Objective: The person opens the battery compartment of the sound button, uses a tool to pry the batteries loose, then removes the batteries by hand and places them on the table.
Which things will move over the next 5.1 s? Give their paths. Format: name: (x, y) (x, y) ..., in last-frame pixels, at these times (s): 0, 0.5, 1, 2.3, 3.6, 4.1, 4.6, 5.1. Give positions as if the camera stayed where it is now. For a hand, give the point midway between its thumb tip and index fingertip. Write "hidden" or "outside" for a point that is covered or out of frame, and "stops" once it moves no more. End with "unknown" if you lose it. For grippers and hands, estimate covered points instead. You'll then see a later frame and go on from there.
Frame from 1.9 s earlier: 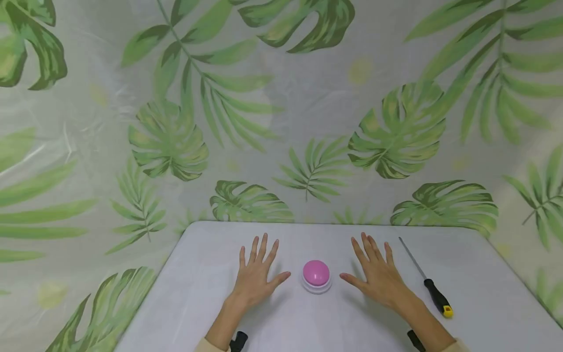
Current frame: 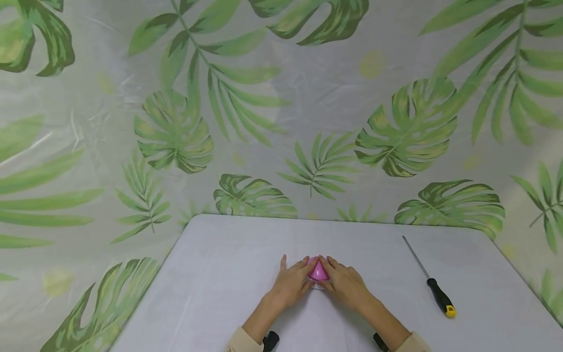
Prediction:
white battery cover: hidden hidden hidden (324, 262) (324, 268) (325, 266) (328, 273) (325, 275)
left hand: (318, 269) (318, 272) (318, 267) (311, 251) (313, 268) stops
right hand: (323, 268) (323, 268) (324, 260) (330, 253) (326, 268) stops

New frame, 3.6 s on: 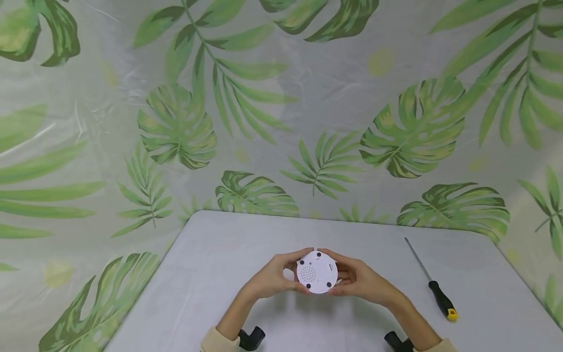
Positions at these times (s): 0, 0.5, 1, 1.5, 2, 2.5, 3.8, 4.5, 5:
white battery cover: (326, 268) (327, 266) (330, 273) (327, 275) (325, 270) (322, 273) (316, 283) stops

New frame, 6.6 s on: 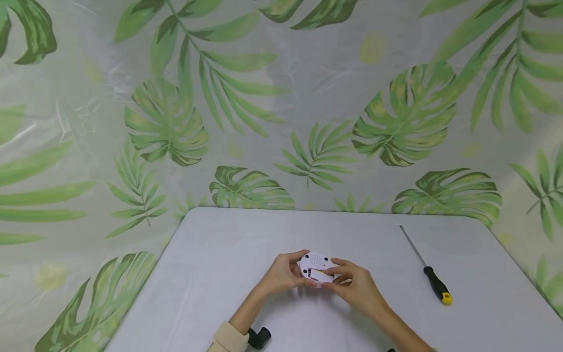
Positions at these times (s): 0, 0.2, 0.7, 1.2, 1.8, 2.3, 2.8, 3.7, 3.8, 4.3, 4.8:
white battery cover: (321, 276) (331, 273) (358, 244) (392, 224) (394, 224) (394, 231) stops
black and yellow screwdriver: (428, 270) (428, 270) (428, 270) (428, 270) (428, 270) (428, 270) (428, 270) (441, 262) (442, 255) (397, 261) (384, 258)
right hand: (327, 277) (332, 272) (362, 244) (392, 225) (401, 233) (403, 237) (428, 251) (446, 269) (446, 261) (406, 260) (391, 258)

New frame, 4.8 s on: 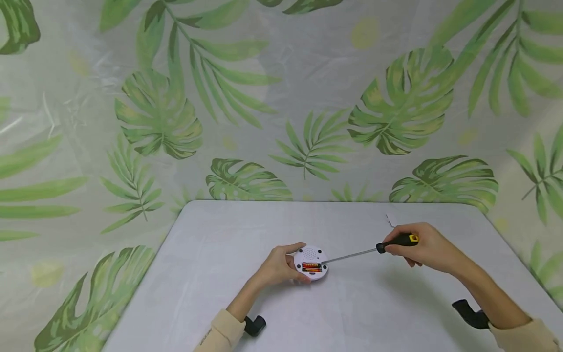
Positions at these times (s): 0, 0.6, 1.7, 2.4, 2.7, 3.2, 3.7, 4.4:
black and yellow screwdriver: (380, 248) (373, 245) (381, 260) (388, 253) (380, 254) stops
right hand: (388, 247) (380, 245) (391, 259) (398, 250) (391, 251) (384, 249) stops

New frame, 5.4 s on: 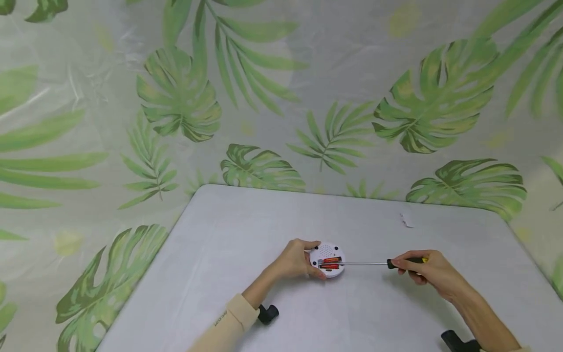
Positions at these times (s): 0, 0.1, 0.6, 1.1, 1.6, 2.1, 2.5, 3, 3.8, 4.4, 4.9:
black and yellow screwdriver: (390, 263) (390, 264) (400, 261) (404, 266) (405, 267) (408, 267) (426, 258) (472, 241) (461, 254) (451, 262) (450, 261)

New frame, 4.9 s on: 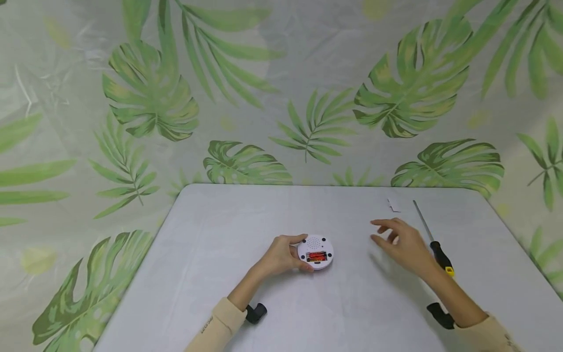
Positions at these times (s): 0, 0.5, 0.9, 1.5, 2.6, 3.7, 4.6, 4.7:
red battery: (318, 254) (318, 255) (318, 255) (335, 252) (443, 209) stops
red battery: (317, 259) (317, 259) (316, 259) (318, 259) (318, 259) (317, 259) (328, 255) (336, 250)
right hand: (376, 231) (329, 255) (330, 255) (347, 253) (450, 215) (334, 247) (335, 254) (344, 249)

